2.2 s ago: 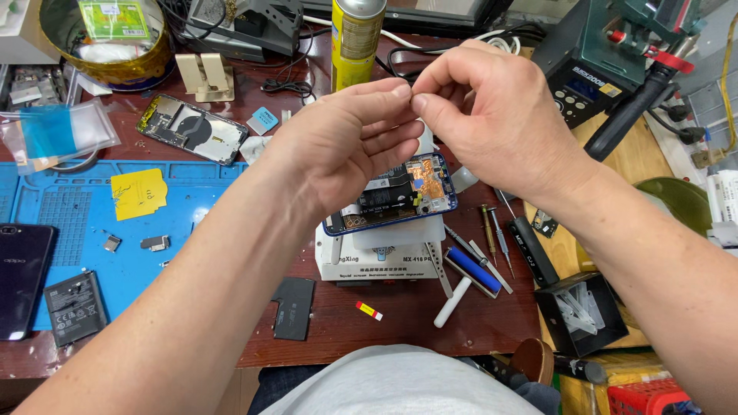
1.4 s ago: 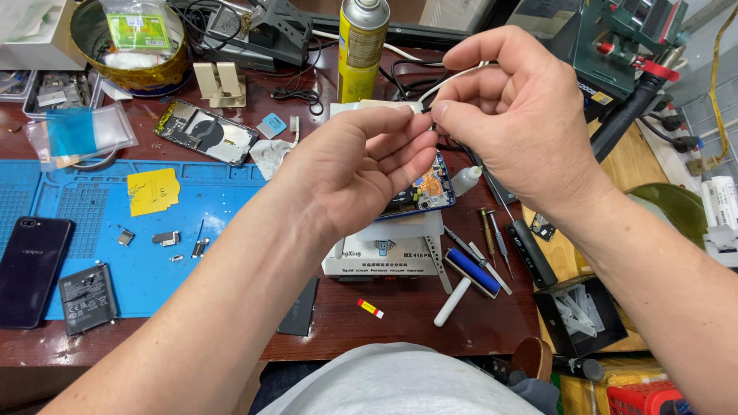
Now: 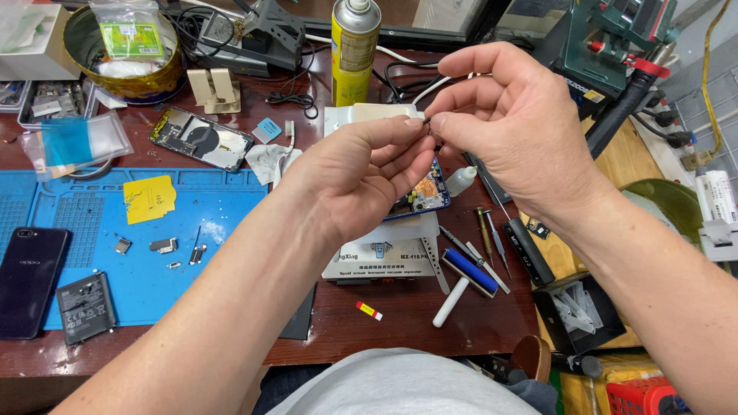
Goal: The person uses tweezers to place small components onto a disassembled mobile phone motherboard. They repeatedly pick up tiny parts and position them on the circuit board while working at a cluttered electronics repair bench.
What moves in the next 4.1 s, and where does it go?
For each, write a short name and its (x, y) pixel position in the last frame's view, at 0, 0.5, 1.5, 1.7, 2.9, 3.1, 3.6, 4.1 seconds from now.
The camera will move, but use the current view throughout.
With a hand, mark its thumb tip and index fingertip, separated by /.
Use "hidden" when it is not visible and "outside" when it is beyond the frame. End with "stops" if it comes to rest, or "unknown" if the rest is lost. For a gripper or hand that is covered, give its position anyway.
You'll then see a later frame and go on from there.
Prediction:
left hand: (414, 119)/(413, 120) (411, 131)/(407, 129) (367, 159)/(372, 126) (369, 161)/(369, 129) (387, 162)/(371, 138) stops
right hand: (437, 116)/(442, 70) (435, 133)/(434, 78) (404, 155)/(395, 125) (405, 154)/(392, 125) (414, 147)/(406, 127) (411, 156)/(404, 144) (403, 163)/(400, 157) (402, 164)/(401, 158)

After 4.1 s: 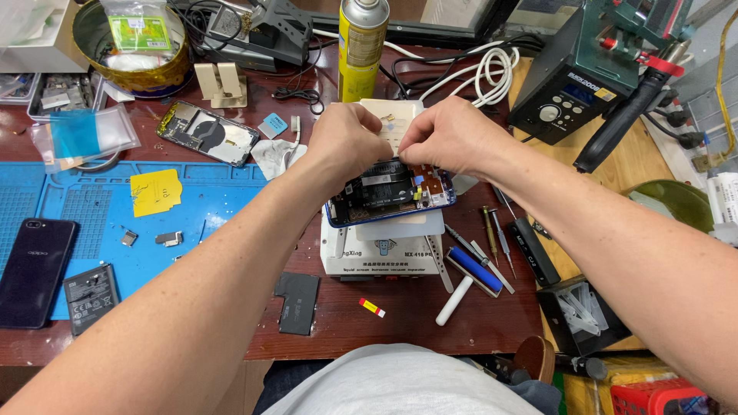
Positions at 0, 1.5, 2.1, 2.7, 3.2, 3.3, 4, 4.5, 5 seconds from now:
tiny dark phone component: hidden (410, 100) (402, 125) (403, 146) hidden hidden hidden hidden hidden
left hand: (388, 154)/(376, 134) (402, 98)/(407, 101) (401, 131)/(393, 89) (396, 155)/(402, 97) (378, 152)/(390, 103) (377, 155)/(388, 109) (381, 154)/(391, 113) stops
right hand: (405, 160)/(404, 154) (417, 104)/(422, 104) (414, 127)/(411, 123) (414, 147)/(412, 140) (413, 154)/(413, 148) stops

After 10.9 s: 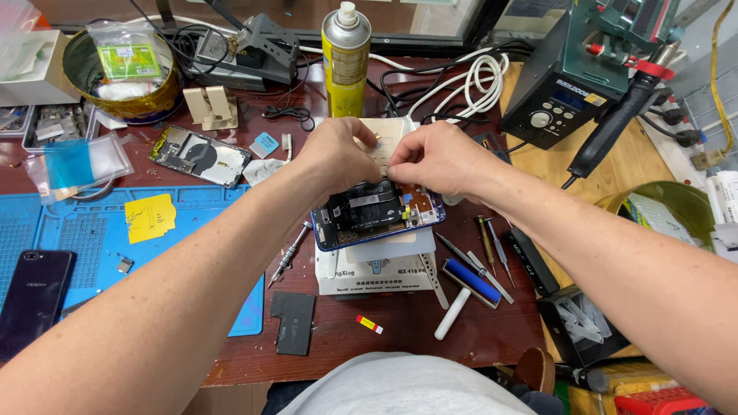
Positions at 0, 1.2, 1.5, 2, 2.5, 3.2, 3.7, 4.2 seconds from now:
left hand: (378, 181)/(372, 146) (359, 181)/(376, 145) (360, 182)/(377, 145) (378, 175)/(376, 148) (380, 179)/(375, 144) (375, 178)/(382, 146) (368, 181)/(386, 152) (365, 185)/(381, 149)
right hand: (393, 176)/(395, 174) (393, 177)/(399, 174) (391, 178)/(401, 175) (398, 164)/(399, 163) (395, 174)/(398, 171) (410, 174)/(400, 164) (403, 175)/(397, 166) (400, 166)/(403, 162)

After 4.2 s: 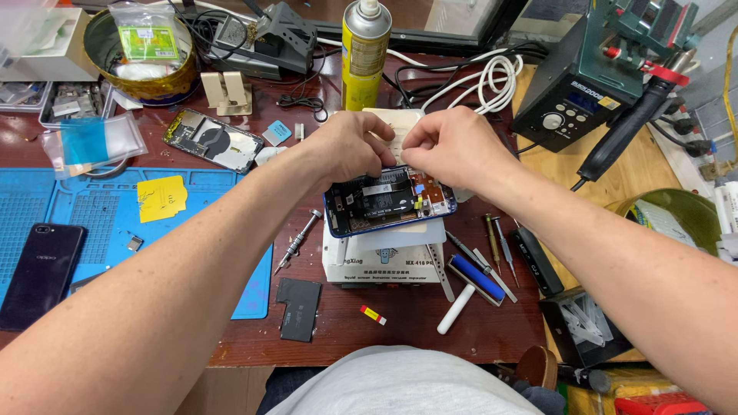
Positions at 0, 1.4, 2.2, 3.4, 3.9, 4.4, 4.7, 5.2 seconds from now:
left hand: (374, 175)/(391, 140) (374, 175)/(387, 131) (373, 179)/(389, 135) (392, 172)/(382, 141) (391, 173)/(383, 142) (388, 174)/(381, 141) (388, 168)/(383, 140) (383, 172)/(395, 138)
right hand: (410, 157)/(414, 154) (398, 171)/(399, 156) (404, 169)/(408, 161) (409, 162)/(404, 161) (401, 172)/(404, 171) (402, 172)/(405, 171) (404, 149)/(408, 151) (404, 164)/(419, 151)

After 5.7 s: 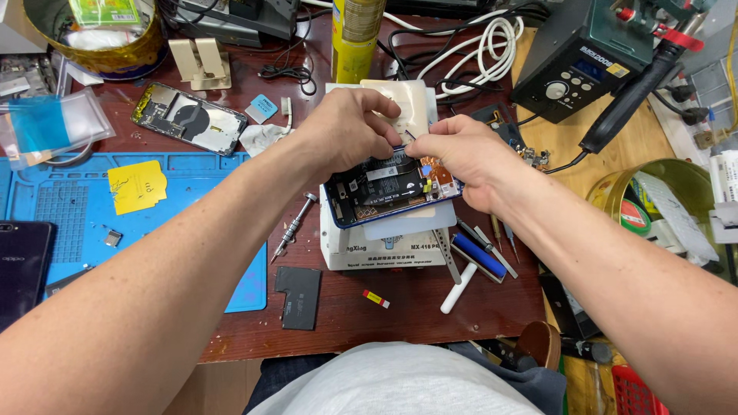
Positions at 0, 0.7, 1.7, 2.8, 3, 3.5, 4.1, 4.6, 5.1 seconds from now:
disassembled blue phone: (392, 188) (398, 180) (399, 178) (467, 169) (466, 169) (465, 159) (398, 177) (405, 174) (405, 177)
perforated metal tweezers: (447, 257) (447, 257) (447, 257) (447, 257) (447, 257) (447, 257) (447, 257) (447, 245) (485, 140)
left hand: (388, 157)/(399, 118) (387, 143)/(394, 112) (394, 149)/(389, 149) (425, 138)/(437, 138) (426, 135)/(431, 138) (429, 134)/(439, 133) (383, 158)/(387, 153) (380, 155)/(381, 142) (382, 146)/(380, 136)
right hand: (408, 149)/(424, 134) (434, 144)/(436, 127) (446, 133)/(439, 118) (497, 69)/(468, 73) (493, 66)/(464, 72) (501, 57)/(472, 64) (459, 151)/(447, 151) (432, 243)/(453, 217) (492, 162)/(485, 147)

